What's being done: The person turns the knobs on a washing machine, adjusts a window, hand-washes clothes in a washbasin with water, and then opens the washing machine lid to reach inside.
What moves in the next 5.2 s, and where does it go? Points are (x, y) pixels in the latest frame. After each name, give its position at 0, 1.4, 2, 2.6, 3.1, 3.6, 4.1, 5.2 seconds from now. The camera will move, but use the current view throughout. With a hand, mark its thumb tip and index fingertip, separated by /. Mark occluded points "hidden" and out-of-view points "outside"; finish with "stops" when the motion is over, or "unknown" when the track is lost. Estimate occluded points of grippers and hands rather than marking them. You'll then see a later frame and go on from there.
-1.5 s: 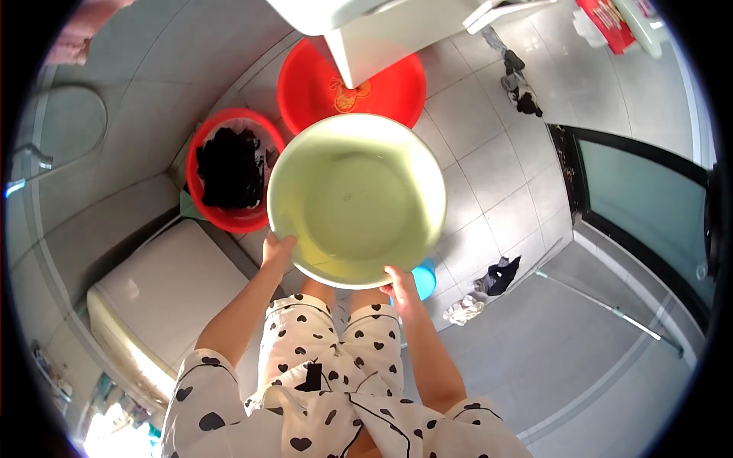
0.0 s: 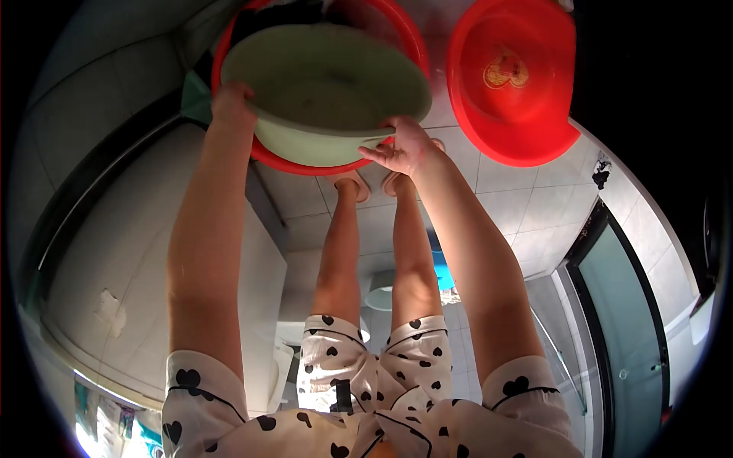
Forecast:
light green plastic basin: (326, 94) (315, 194) (317, 197) (336, 201) (347, 238) (378, 136) (315, 139) (380, 260)
left hand: (244, 86)/(243, 84) (341, 85)/(286, 38) (445, 126)/(429, 61) (354, 82)/(286, 28) (188, 282)/(101, 257) (265, 199)/(265, 177) (208, 262)/(196, 233) (342, 275)/(345, 266)
right hand: (382, 121)/(375, 124) (414, 337)/(421, 310) (422, 336)/(429, 307) (428, 350)/(435, 323) (453, 288)/(446, 263) (508, 297)/(511, 258) (465, 219)/(465, 190) (471, 292)/(461, 254)

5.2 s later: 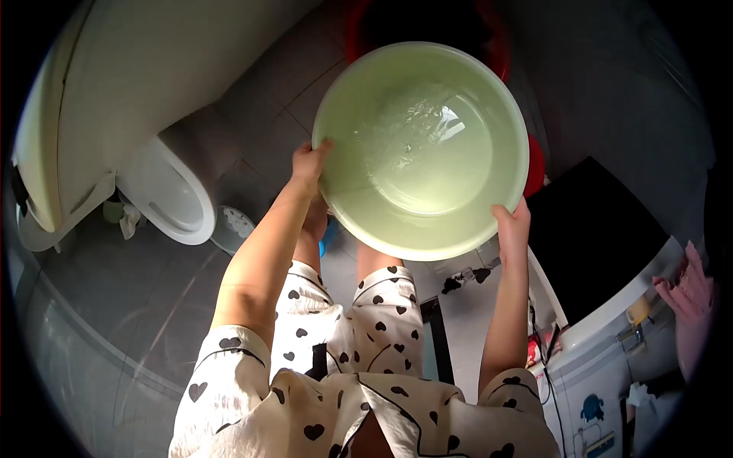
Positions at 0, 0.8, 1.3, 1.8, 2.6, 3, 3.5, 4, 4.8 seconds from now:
light green plastic basin: (420, 151) (252, 192) (291, 195) (274, 187) (268, 229) (297, 267) (370, 334) (370, 425) (153, 326)
left hand: (329, 140)/(327, 140) (217, 240)/(218, 235) (280, 224)/(270, 212) (269, 217)/(272, 204) (280, 245)/(270, 231) (285, 262)/(276, 242) (307, 297)/(297, 268) (266, 388)/(253, 366) (153, 353)/(145, 341)
right hand: (494, 204)/(497, 184) (345, 181)/(346, 158) (305, 148)/(309, 132) (228, 121)/(233, 116) (256, 202)/(256, 168) (325, 265)/(330, 220) (467, 383)/(474, 340) (495, 449)/(512, 434) (180, 317)/(177, 296)

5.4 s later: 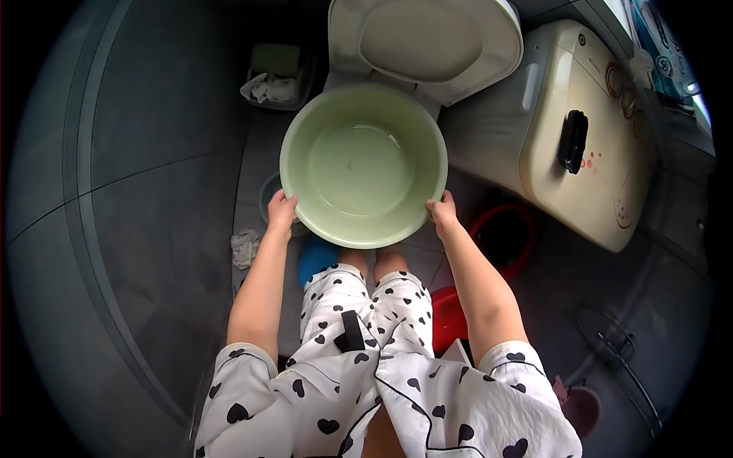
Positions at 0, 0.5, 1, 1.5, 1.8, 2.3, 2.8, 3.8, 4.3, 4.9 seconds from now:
bundle of wet black clothes: (502, 236) (502, 236) (502, 236) (502, 236) (502, 236) (502, 236) (499, 238) (499, 240) (504, 251) (502, 250)
left hand: (296, 195)/(295, 189) (299, 183)/(282, 177) (409, 219)/(402, 187) (522, 301)/(526, 293) (502, 298)/(503, 293) (506, 240)/(515, 232) (503, 239)/(506, 235) (514, 237)/(516, 230) (506, 249)/(502, 245) (488, 247)/(488, 247)
right hand: (427, 202)/(432, 191) (426, 197)/(444, 186) (478, 249)/(472, 239) (536, 310)/(536, 301) (511, 305)/(509, 299) (509, 254)/(517, 257) (500, 242)/(510, 241) (498, 254)/(501, 255) (507, 276)/(509, 274) (527, 260)/(527, 261)

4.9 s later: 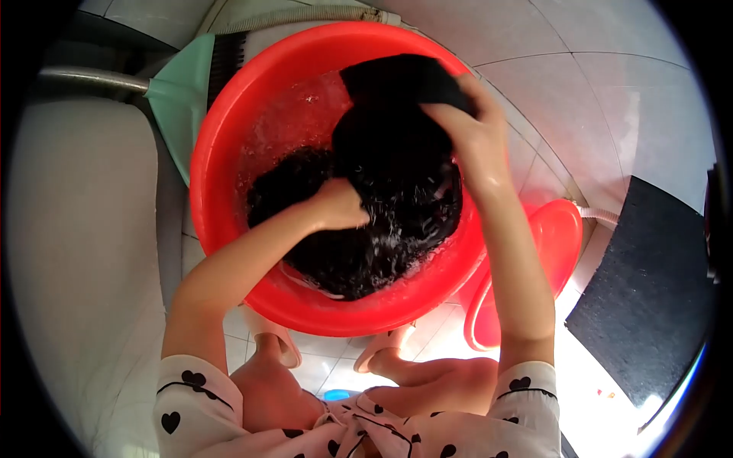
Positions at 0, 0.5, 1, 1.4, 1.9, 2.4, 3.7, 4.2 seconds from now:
bundle of wet black clothes: (372, 183) (348, 200) (345, 198) (343, 205) (343, 192) (342, 193) (338, 190) (379, 184)
left hand: (364, 214)/(368, 199) (349, 231)/(322, 220) (348, 116)/(349, 99) (405, 158)/(403, 140) (357, 140)/(364, 107) (347, 108)/(343, 86) (343, 124)/(349, 111) (368, 228)/(373, 198)
right hand: (427, 111)/(434, 97) (377, 147)/(386, 141) (412, 134)/(411, 129) (413, 118)/(394, 120) (382, 148)/(409, 104) (370, 112)/(377, 100) (396, 129)/(397, 121) (597, 215)/(599, 161)

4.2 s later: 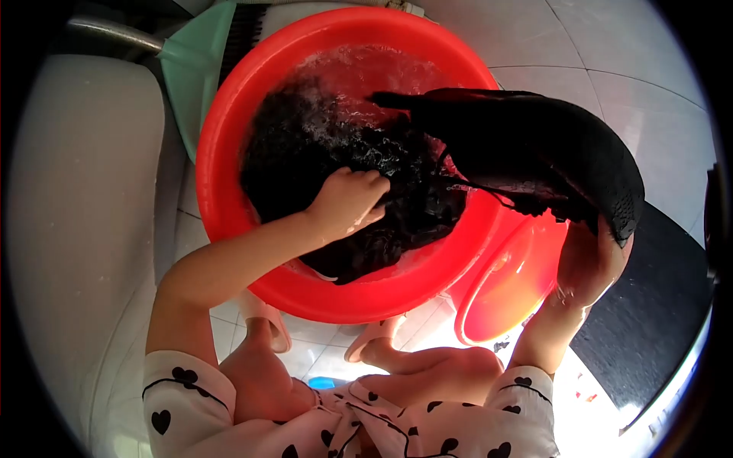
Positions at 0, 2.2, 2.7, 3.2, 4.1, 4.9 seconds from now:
bundle of wet black clothes: (407, 172) (352, 178) (361, 178) (355, 186) (394, 169) (355, 182)
left hand: (380, 215)/(387, 185) (374, 96)/(372, 68) (387, 120)/(387, 97) (374, 135)/(366, 96) (379, 151)/(386, 99) (348, 115)/(374, 85)
right hand: (606, 221)/(611, 175) (415, 95)/(411, 96) (411, 116)/(406, 112) (387, 138)/(412, 115) (505, 167)/(513, 128) (388, 122)/(409, 102)

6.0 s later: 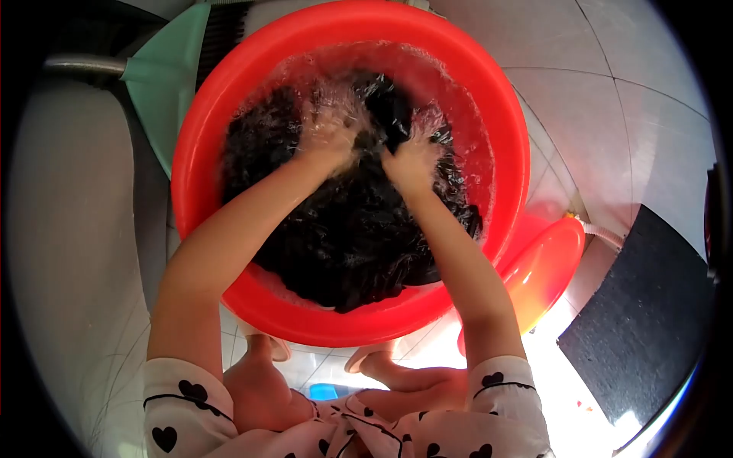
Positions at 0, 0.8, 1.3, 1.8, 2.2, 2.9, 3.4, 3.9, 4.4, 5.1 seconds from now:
bundle of wet black clothes: (349, 197) (375, 199) (364, 201) (352, 201) (349, 205) (352, 196) (348, 199) (354, 197) stops
left hand: (358, 145)/(357, 106) (358, 159)/(366, 87) (354, 117)/(358, 96) (379, 126)/(373, 88) (403, 159)/(396, 118) (354, 178)/(349, 138) (353, 173)/(348, 132) (379, 275)/(378, 234) outside unknown
right hand: (390, 147)/(416, 112) (491, 194)/(503, 129) (460, 156)/(479, 124) (399, 105)/(418, 94) (430, 115)/(407, 106) (368, 186)/(384, 149) (367, 179)/(372, 166) (396, 228)/(408, 196) outside/(564, 437) unknown

